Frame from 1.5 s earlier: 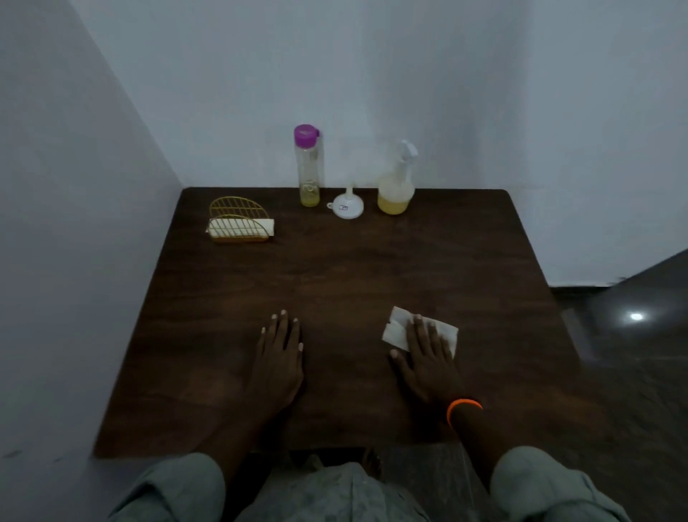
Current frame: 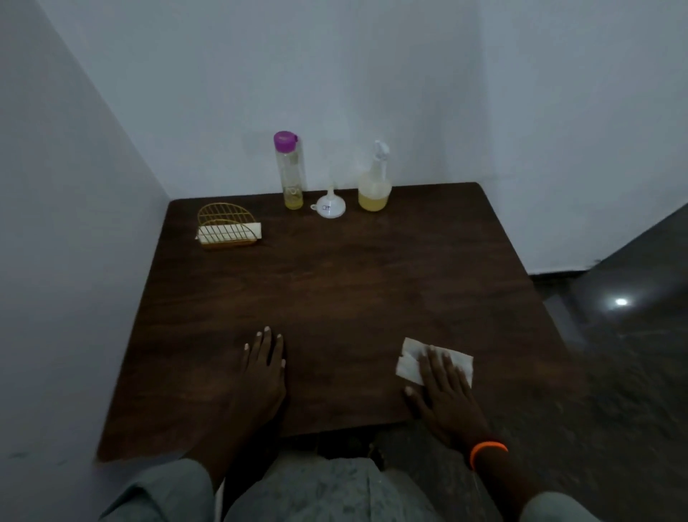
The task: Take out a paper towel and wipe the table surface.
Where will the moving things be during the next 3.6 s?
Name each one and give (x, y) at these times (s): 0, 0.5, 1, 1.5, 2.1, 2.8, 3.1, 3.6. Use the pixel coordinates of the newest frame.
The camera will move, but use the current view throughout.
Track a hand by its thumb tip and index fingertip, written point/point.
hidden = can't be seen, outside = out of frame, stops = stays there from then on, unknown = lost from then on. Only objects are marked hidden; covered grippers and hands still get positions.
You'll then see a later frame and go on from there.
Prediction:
white paper towel: (434, 364) (327, 380) (343, 405) (388, 402) (382, 424) (411, 375) (465, 343) (551, 281)
left hand: (278, 364)/(274, 345) (259, 384)/(254, 361) (276, 386)/(272, 362) (374, 422)/(372, 410) (367, 436)/(366, 433) (395, 361)/(395, 350) (450, 328)/(452, 314) (540, 265)/(538, 255)
right hand: (410, 390)/(425, 352) (298, 427)/(305, 380) (329, 448)/(328, 402) (399, 430)/(395, 402) (395, 429)/(400, 430) (430, 385)/(429, 374) (479, 358)/(485, 352) (565, 295)/(566, 292)

